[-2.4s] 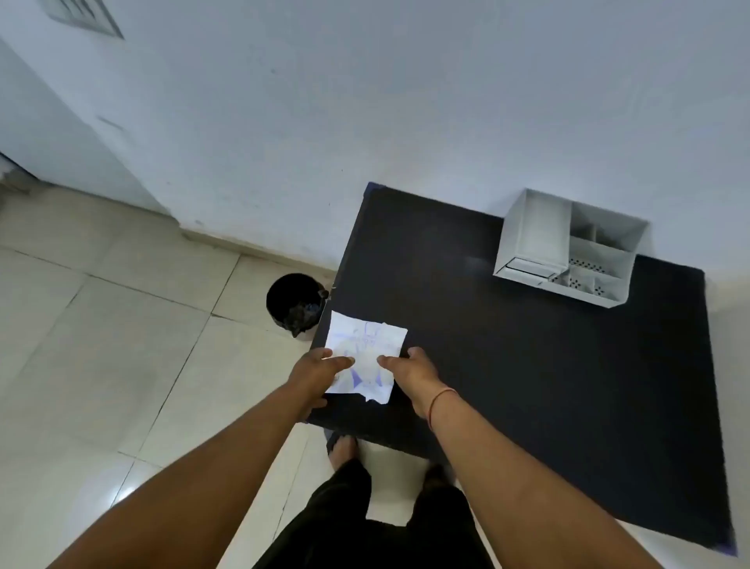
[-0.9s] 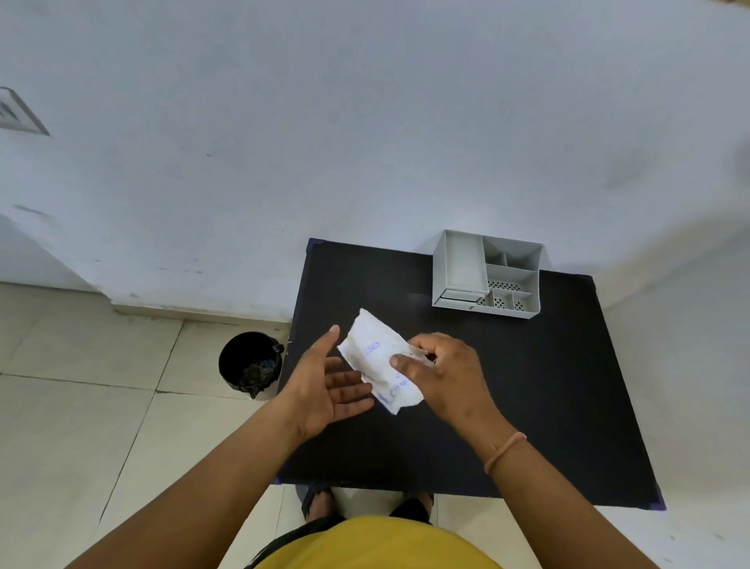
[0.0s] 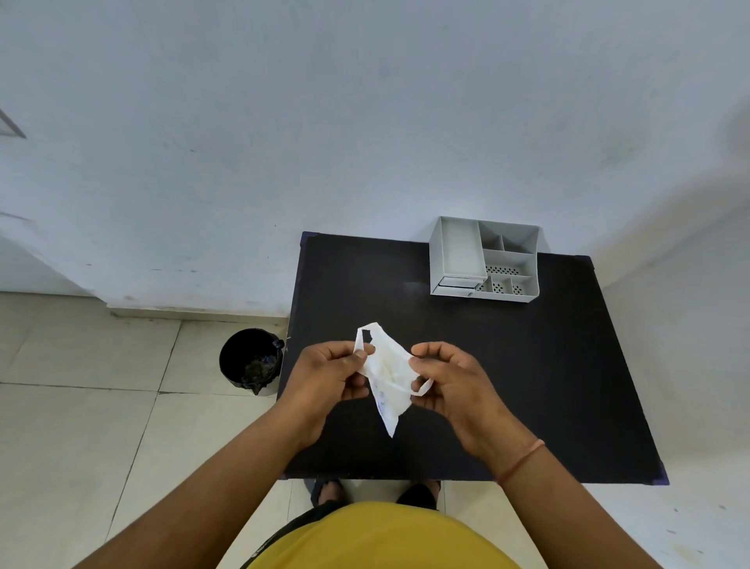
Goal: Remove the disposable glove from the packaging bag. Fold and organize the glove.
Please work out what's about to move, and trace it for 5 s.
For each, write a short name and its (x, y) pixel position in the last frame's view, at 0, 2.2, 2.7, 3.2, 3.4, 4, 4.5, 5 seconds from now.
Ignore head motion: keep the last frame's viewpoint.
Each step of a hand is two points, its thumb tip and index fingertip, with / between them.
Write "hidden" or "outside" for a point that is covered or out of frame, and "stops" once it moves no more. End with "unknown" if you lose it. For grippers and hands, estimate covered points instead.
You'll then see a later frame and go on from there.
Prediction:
white packaging bag with blue print: (389, 375) (392, 376) (400, 382) (411, 377) (366, 357) (361, 395) (335, 390) (335, 390)
white disposable glove: hidden hidden hidden hidden (476, 357) (489, 348) (504, 375) (546, 373)
left hand: (359, 353)/(372, 349) (385, 362)/(384, 348) (390, 369)/(388, 357) (367, 351)/(374, 357) (321, 346)/(324, 350) (351, 365)/(339, 348) (480, 359)/(484, 357) (547, 342)/(545, 351)
right hand: (413, 361)/(409, 356) (451, 377)/(439, 373) unknown

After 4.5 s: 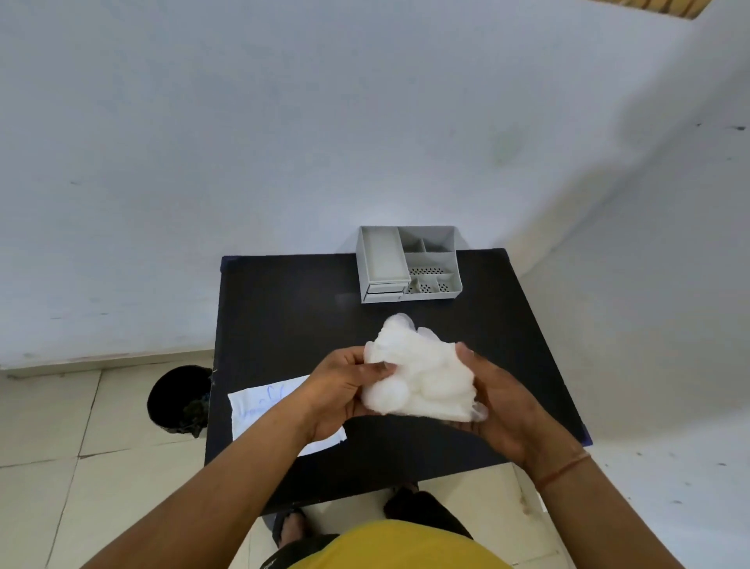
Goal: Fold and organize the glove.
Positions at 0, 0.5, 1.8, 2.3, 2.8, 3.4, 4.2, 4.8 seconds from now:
white disposable glove: (420, 373) (457, 364) (489, 307) (507, 304) (496, 303) (501, 344) (516, 349) (502, 351)
left hand: (394, 362)/(400, 359) (451, 335)/(457, 344) (481, 312)/(467, 303) (473, 262)/(481, 283) (462, 326)/(471, 306) (481, 356)/(486, 347) (506, 323)/(503, 333) (486, 353)/(482, 340)
right hand: (463, 347)/(437, 350) (470, 354)/(461, 337) (519, 290)/(493, 293) (522, 287)/(495, 293) (542, 282)/(520, 295) (521, 330)/(503, 330) (526, 342)/(498, 336) (516, 341)/(492, 334)

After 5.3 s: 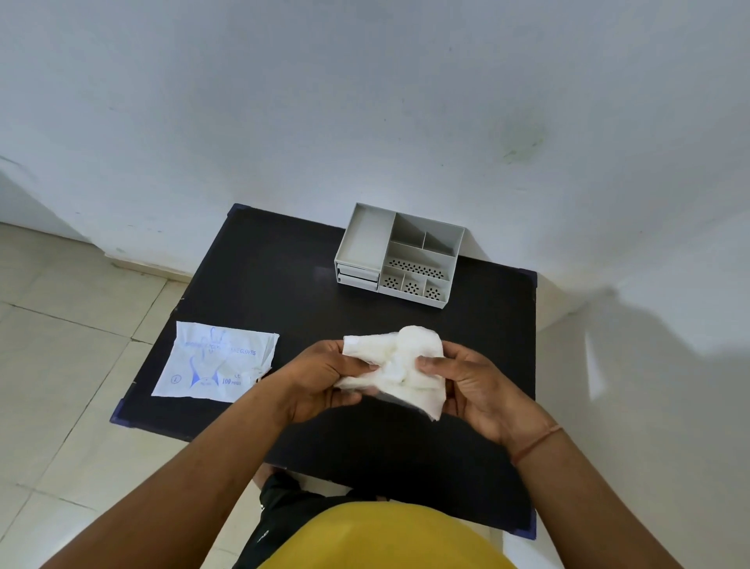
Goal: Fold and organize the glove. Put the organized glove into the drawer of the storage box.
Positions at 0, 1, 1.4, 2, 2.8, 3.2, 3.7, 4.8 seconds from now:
white disposable glove: (396, 368) (388, 382) (389, 379) (372, 368) (378, 312) (370, 316) (363, 315) (344, 304)
small grey storage box drawer: (357, 283) (357, 283) (357, 283) (357, 283) (356, 275) (361, 278) (346, 289) (338, 272)
left hand: (376, 367)/(381, 359) (368, 346)/(374, 354) (366, 344)/(370, 352) (363, 335)/(365, 343) (342, 273)/(346, 273) (346, 270)/(349, 270) (330, 311)/(334, 309) (334, 292)/(331, 304)
right hand: (418, 366)/(413, 346) (410, 379)/(402, 360) (410, 381)/(399, 363) (391, 373)/(383, 357) (378, 327)/(387, 317) (367, 330)/(378, 321) (358, 329)/(371, 320) (352, 313)/(353, 311)

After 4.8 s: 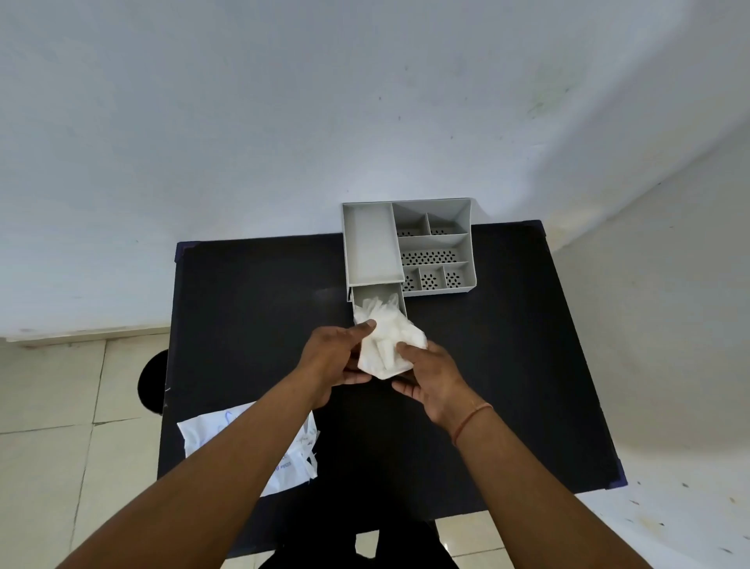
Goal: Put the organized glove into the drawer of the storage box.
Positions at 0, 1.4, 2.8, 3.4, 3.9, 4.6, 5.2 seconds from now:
white disposable glove: (387, 338) (377, 310) (370, 298) (366, 300) (376, 309) (379, 302) hidden
small grey storage box drawer: (379, 307) (379, 307) (379, 307) (379, 307) (379, 307) (381, 305) (377, 291)
left hand: (373, 331)/(371, 343) (357, 352)/(358, 337) (372, 353)/(361, 343) (370, 350)/(363, 342) (363, 349)/(358, 344) (361, 328)/(363, 301) (348, 301)/(341, 291)
right hand: (399, 345)/(395, 340) (390, 369)/(382, 322) (389, 367)/(359, 295) (389, 352)/(357, 288) (403, 356)/(389, 321) (394, 327)/(397, 315) (405, 294)/(408, 284)

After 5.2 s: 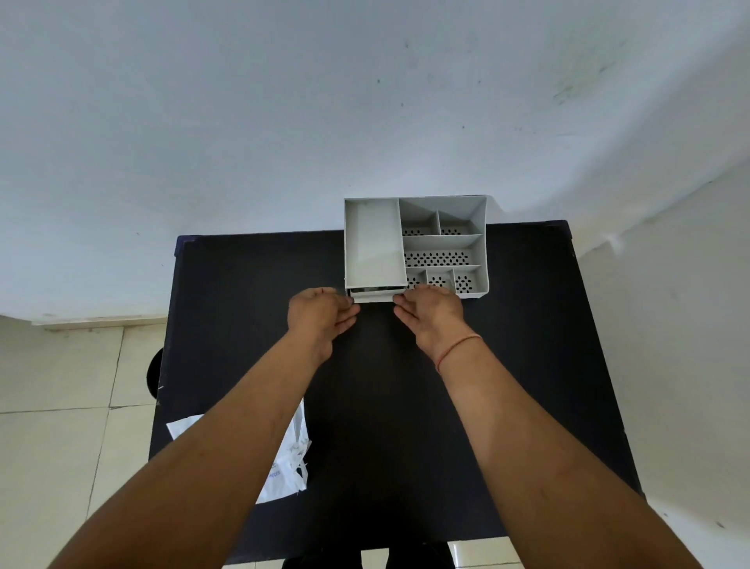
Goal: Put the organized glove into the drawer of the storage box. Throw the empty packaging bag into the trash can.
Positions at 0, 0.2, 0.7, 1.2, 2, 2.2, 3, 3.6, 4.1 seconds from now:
white packaging bag with blue print: (285, 460) (285, 460) (285, 460) (263, 455) (140, 452) (79, 461) outside (170, 356) (201, 369)
left hand: (346, 305)/(339, 294) (340, 304)/(337, 291) (260, 366)/(263, 359) (224, 456)/(213, 450) (90, 535)/(68, 532) (27, 530)/(45, 522) outside (83, 364)/(89, 370) (144, 364)/(147, 367)
right hand: (408, 300)/(412, 289) (406, 301)/(406, 291) (319, 346)/(317, 345) (263, 441)/(274, 433) (143, 514)/(114, 477) outside outside (132, 370)/(141, 363) (186, 352)/(190, 360)

